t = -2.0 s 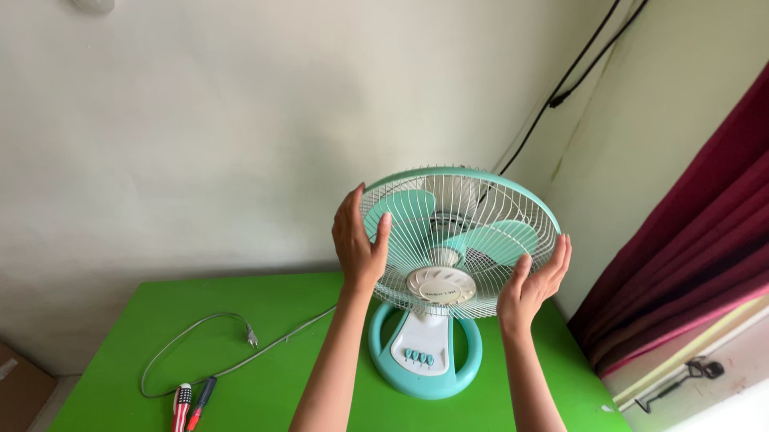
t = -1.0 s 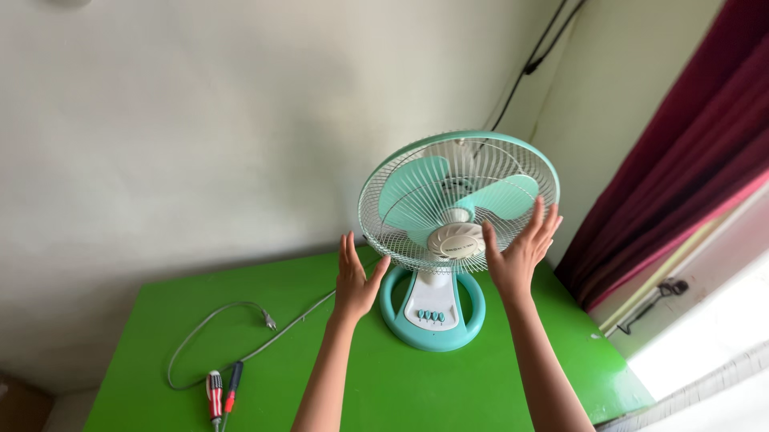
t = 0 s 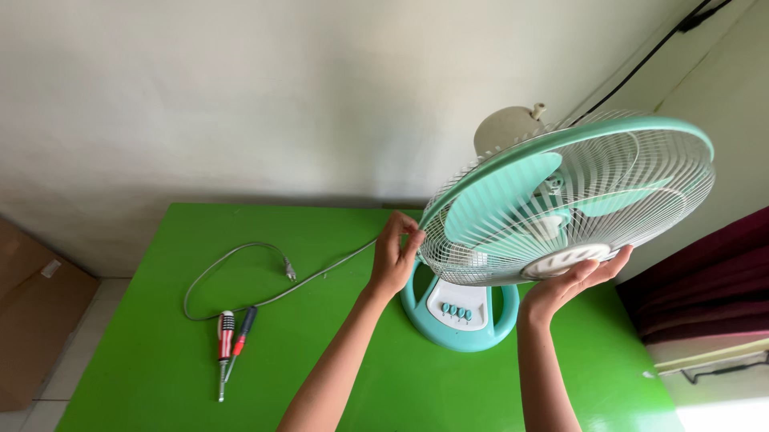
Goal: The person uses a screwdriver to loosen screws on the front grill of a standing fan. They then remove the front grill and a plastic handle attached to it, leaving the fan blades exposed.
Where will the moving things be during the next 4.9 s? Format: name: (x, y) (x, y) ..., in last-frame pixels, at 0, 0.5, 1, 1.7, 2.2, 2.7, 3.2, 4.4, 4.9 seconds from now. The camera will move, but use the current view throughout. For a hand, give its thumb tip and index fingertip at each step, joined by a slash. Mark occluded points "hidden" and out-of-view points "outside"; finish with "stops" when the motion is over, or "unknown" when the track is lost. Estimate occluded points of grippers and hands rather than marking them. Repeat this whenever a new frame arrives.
teal and white fan: (529, 218) (475, 204) (423, 187) (424, 184) (420, 178) (425, 179) (423, 180) (427, 209) (494, 204)
left hand: (423, 230)/(416, 234) (388, 255)/(374, 258) (373, 304)/(346, 297) (426, 306)/(408, 308) (424, 314)/(399, 299) (405, 314)/(394, 312) (374, 304)/(361, 295) (389, 234)/(375, 206) (409, 215)/(391, 188)
right hand: (596, 267)/(629, 248) (556, 243)/(577, 211) (525, 219)/(519, 187) (472, 210)/(481, 199) (458, 281)/(470, 264) (425, 316)/(421, 322) (382, 311)/(363, 280) (400, 331)/(420, 291) (511, 330)/(565, 289)

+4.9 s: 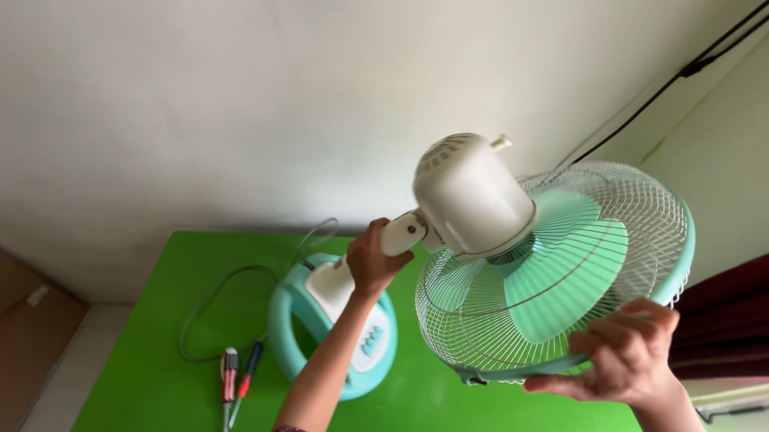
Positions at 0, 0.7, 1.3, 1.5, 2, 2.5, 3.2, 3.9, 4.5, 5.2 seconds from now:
teal and white fan: (499, 246) (495, 267) (480, 269) (476, 277) (475, 292) (469, 281) (456, 279) (444, 364) (429, 378) (428, 343)
left hand: (410, 251)/(391, 224) (414, 265)/(412, 242) (416, 273)/(412, 245) (416, 271)/(416, 244) (424, 279)/(425, 248) (455, 371)/(451, 368) (437, 352)/(439, 360) (366, 364)/(357, 375) (336, 371)/(319, 365) (365, 291)/(356, 278)
right hand: (526, 382)/(579, 340) (588, 343)/(610, 321) (580, 341)/(588, 326) (564, 347)/(573, 338) (527, 350)/(562, 319) (442, 289)/(437, 246) (415, 269)/(434, 239) (445, 313)/(483, 326) (432, 300)/(448, 298) (498, 307)/(493, 295)

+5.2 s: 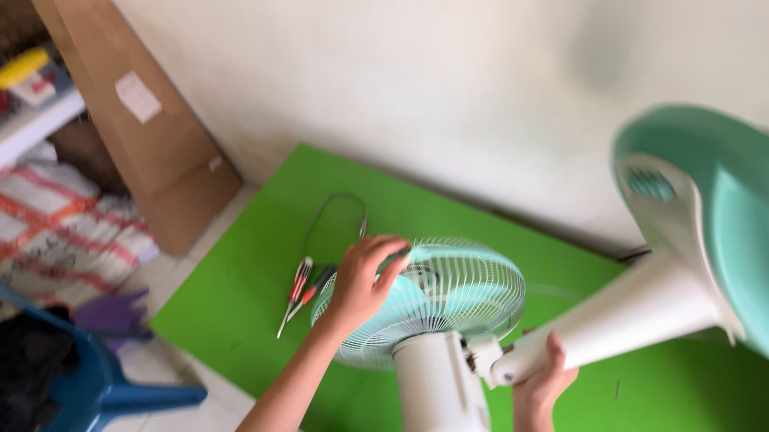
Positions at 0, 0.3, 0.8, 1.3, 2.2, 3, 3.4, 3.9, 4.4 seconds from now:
teal and white fan: (447, 336) (467, 334) (471, 340) (482, 334) (476, 337) (464, 339) stops
red and dark blue screwdriver: (310, 292) (310, 292) (310, 292) (310, 292) (310, 292) (310, 292) (310, 292) (310, 292) (313, 324)
left hand: (403, 261)/(401, 246) (394, 305)/(394, 288) (425, 345)/(421, 331) (432, 329)/(439, 318) (450, 326)/(470, 322) (349, 414)/(366, 377) (293, 369)/(293, 350) (292, 338)/(290, 330) (299, 354)/(297, 344)
right hand: (550, 342)/(556, 329) (552, 363)/(561, 348) (567, 380)/(588, 378) (557, 402)/(565, 385) (520, 407)/(507, 394) outside/(410, 408) (336, 367)/(344, 343) (339, 329)/(326, 302) (325, 357)/(323, 327)

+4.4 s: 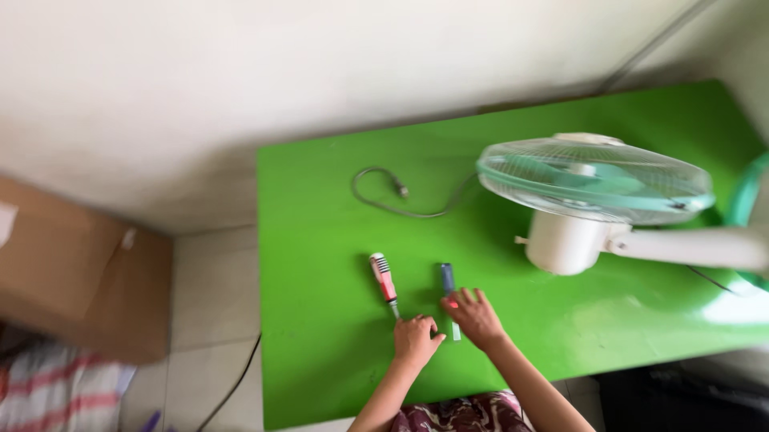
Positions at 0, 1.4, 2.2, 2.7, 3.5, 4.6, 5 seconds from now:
teal and white fan: (589, 216) (573, 206) (563, 213) (563, 223) (566, 228) (560, 226) (559, 228)
red and dark blue screwdriver: (451, 299) (760, 271) (766, 206) (763, 202) outside outside (759, 206)
left hand: (446, 336)/(434, 330) (666, 208)/(675, 182) (651, 218)/(659, 199) (647, 227)/(654, 204) (647, 237)/(657, 213) stops
right hand: (466, 320)/(442, 298) (740, 283)/(754, 260) (742, 224)/(744, 207) (748, 224)/(752, 210) (750, 219)/(750, 195) (756, 225)/(738, 215) (739, 217)/(738, 209)

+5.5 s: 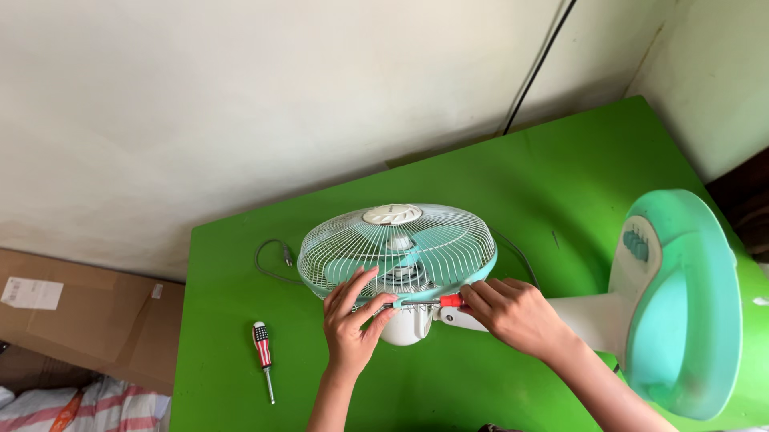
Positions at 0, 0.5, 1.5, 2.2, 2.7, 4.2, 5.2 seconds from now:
teal and white fan: (411, 281) (411, 281) (417, 270) (416, 267) stops
right hand: (473, 307)/(471, 291) (469, 309)/(473, 296) (478, 303)/(477, 287) (470, 303)/(473, 291) (471, 307)/(465, 288) (459, 317)/(473, 291) (466, 298)/(478, 285)

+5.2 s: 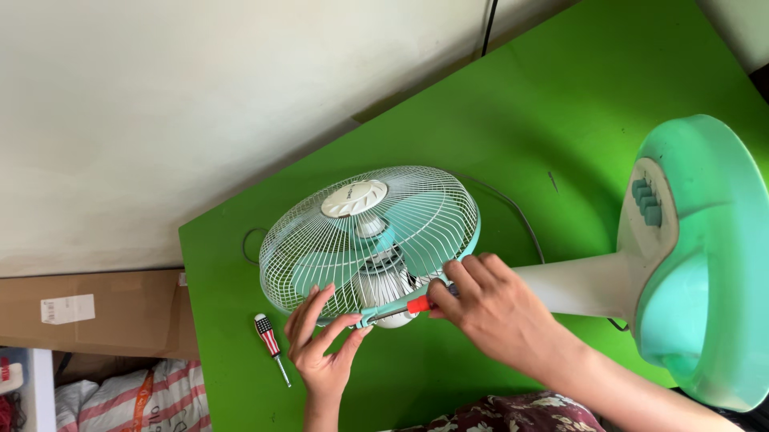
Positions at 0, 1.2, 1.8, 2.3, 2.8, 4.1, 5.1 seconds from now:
teal and white fan: (388, 266) (380, 276) (381, 276) (384, 275) (385, 270) (387, 261) (367, 279)
red and dark blue screwdriver: (422, 305) (425, 310) (423, 312) (426, 308) (423, 310) (417, 307) (512, 250)
right hand: (440, 309)/(452, 293) (452, 318)/(443, 299) (451, 317)/(443, 300) (472, 311)/(452, 294) (454, 312)/(457, 300) (456, 302)/(431, 293) (508, 255)/(536, 261)

